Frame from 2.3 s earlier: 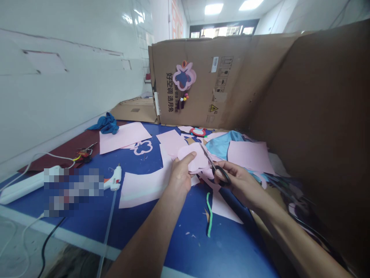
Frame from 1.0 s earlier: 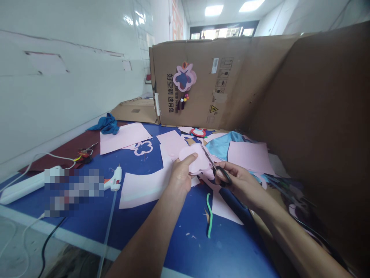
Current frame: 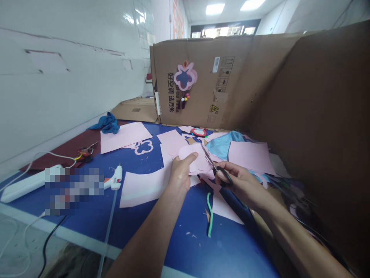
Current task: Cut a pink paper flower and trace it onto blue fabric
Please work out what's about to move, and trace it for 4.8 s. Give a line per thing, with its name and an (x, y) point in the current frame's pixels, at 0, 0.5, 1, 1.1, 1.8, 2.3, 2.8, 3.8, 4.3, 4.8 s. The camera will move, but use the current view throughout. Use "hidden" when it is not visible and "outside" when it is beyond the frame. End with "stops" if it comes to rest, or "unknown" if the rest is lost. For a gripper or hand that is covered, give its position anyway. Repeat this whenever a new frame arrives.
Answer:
pink paper flower cutout: (195, 158) (195, 158) (194, 158) (194, 158) (193, 158) (196, 149) (194, 150) stops

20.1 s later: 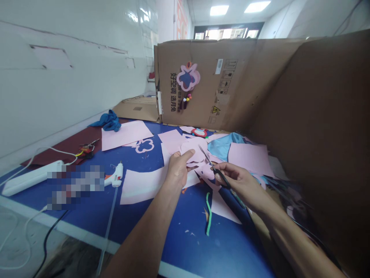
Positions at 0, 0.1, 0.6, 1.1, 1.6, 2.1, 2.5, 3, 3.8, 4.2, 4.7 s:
pink paper flower cutout: (194, 150) (194, 150) (195, 151) (196, 152) (196, 152) (196, 151) (196, 151) (195, 155) (198, 157) stops

